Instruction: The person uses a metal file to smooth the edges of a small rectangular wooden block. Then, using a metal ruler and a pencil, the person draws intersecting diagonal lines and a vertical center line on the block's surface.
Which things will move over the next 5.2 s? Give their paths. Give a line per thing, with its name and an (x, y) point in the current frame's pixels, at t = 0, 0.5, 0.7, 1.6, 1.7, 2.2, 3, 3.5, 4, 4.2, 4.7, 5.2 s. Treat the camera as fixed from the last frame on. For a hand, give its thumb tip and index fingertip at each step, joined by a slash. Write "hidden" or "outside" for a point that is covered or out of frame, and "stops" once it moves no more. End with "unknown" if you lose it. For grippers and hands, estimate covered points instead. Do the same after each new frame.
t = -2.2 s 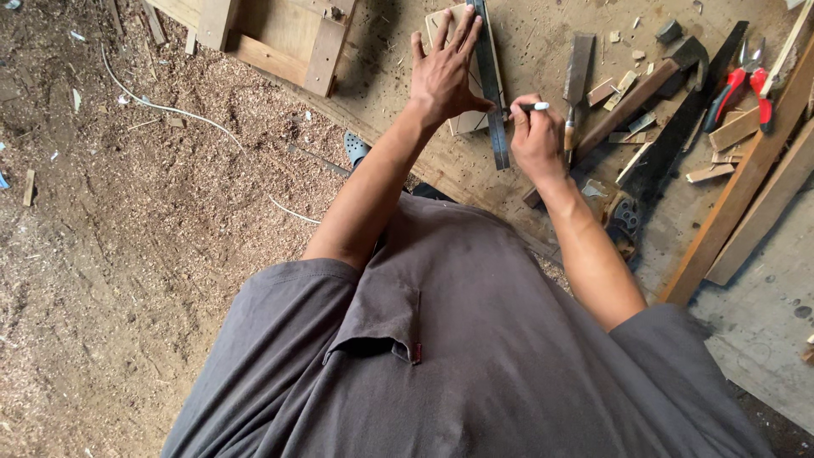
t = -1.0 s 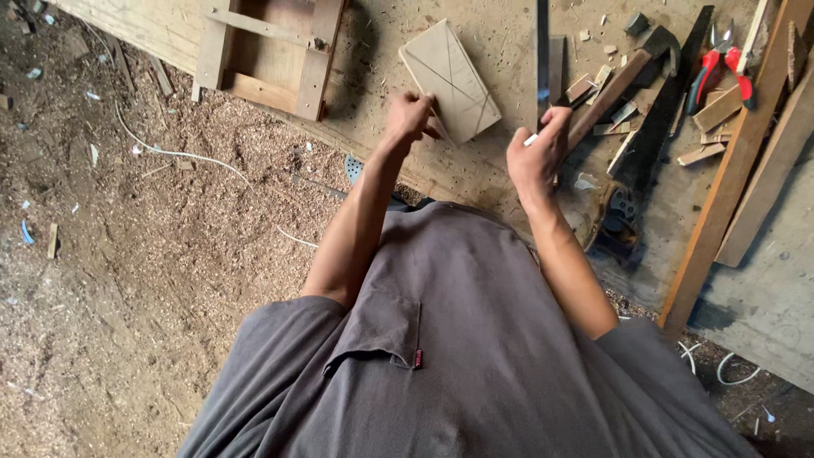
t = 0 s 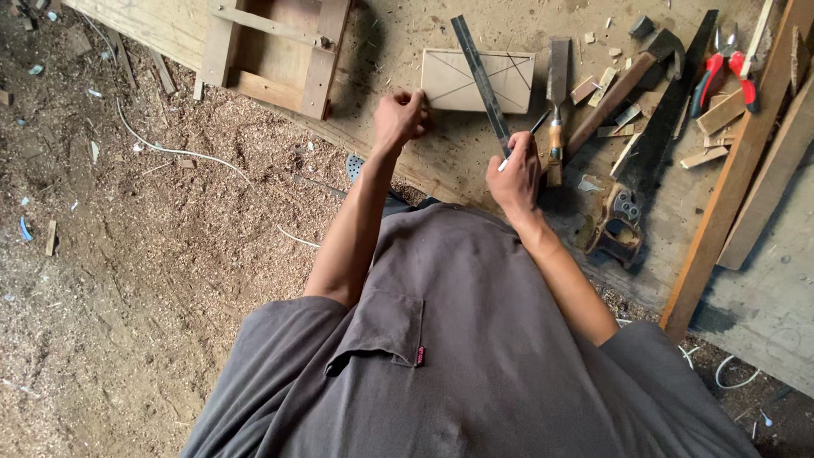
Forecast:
small rectangular wooden block: (477, 81) (486, 80) (483, 78) (481, 78) (481, 77) (482, 78) (496, 67) (496, 70) (495, 70) (478, 58) (458, 64) (469, 59)
metal ruler: (486, 92) (472, 100) (468, 95) (474, 100) (473, 100) (471, 104) (455, 97) (454, 94) (452, 94) (449, 101) (496, 99) (505, 87)
black pen with white end: (525, 140) (514, 138) (516, 133) (535, 129) (533, 130) (529, 140) (489, 147) (490, 143) (485, 144) (498, 147) (519, 121) (527, 109)
left hand: (419, 89)/(423, 102) (435, 81)/(434, 89) (432, 77)/(429, 87) (425, 75)/(426, 83) (424, 74)/(425, 83) (427, 80)/(430, 95) (431, 76)/(430, 76) (436, 88)/(437, 90) (449, 76)/(441, 91) (434, 80)/(436, 89) (465, 112)/(477, 117) (455, 43)/outside
right hand: (501, 154)/(512, 144) (496, 155)/(502, 144) (496, 150)/(505, 137) (506, 148)/(520, 134) (506, 150)/(520, 137) (499, 160)/(514, 150) (461, 174)/(477, 158) (462, 165)/(476, 153) (457, 167)/(471, 151) (453, 163)/(482, 140) (475, 119)/(506, 121) (486, 116)/(515, 115)

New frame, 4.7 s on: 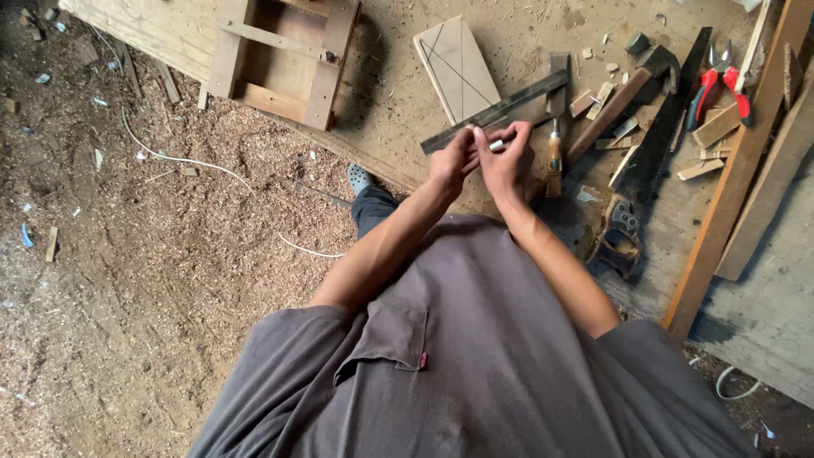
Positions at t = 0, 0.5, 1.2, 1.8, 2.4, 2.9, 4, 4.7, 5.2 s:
small rectangular wooden block: (459, 76) (470, 71) (442, 109) stops
metal ruler: (496, 111) (505, 99) (483, 82) stops
black pen with white end: (519, 132) (527, 120) (529, 101) (523, 103) (524, 102) (532, 89) (510, 90) (509, 128) (508, 100)
left hand: (466, 123)/(477, 128) (456, 56)/(438, 5) (459, 144)/(481, 72) (481, 146)/(485, 78) (477, 148)/(483, 74) (479, 152)/(483, 73) stops
right hand: (475, 130)/(505, 131) (486, 127)/(514, 126) (490, 110)/(514, 106) (494, 109)/(512, 106) (492, 109)/(508, 106) (524, 89)/(530, 69) (500, 89)/(503, 84) (499, 128)/(501, 123) (497, 99)/(496, 98)

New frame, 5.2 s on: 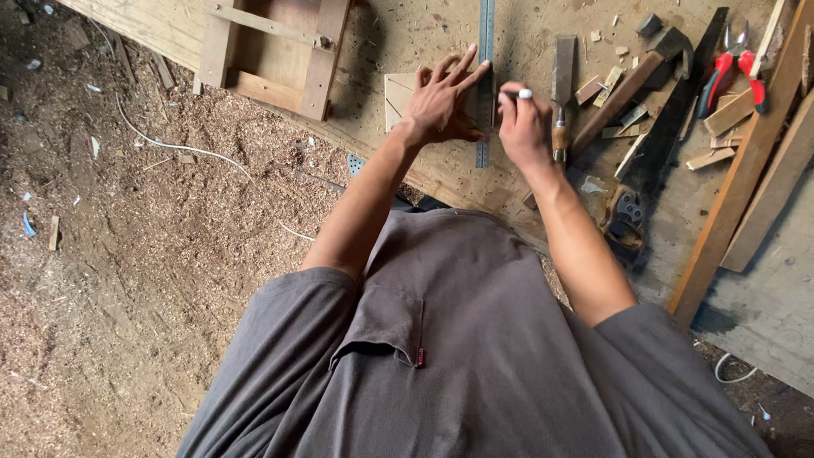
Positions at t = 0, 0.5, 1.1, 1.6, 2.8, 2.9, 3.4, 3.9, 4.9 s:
small rectangular wooden block: (440, 100) (439, 100) (440, 101) (446, 106) (457, 94) (457, 89) (448, 80) stops
metal ruler: (485, 76) (484, 78) (485, 77) (490, 80) (504, 79) (484, 87) (472, 97) (465, 95) (464, 93)
black pen with white end: (514, 93) (516, 99) (515, 77) (539, 122) (549, 135) (537, 134) (525, 140) (510, 138) (509, 139)
left hand: (480, 150)/(486, 60) (480, 150)/(486, 61) (478, 149)/(486, 61) (475, 125)/(472, 67) (443, 118)/(450, 132) (441, 107)/(447, 119) (426, 91)/(423, 108) (427, 90)/(431, 106) (425, 90)/(434, 104)
right hand: (502, 91)/(502, 90) (504, 98)/(504, 96) (505, 78)/(504, 77) (512, 120)/(521, 121) (518, 137)/(537, 137) (512, 140)/(528, 139) (499, 145)/(514, 143) (489, 145)/(501, 141) (485, 145)/(499, 141)

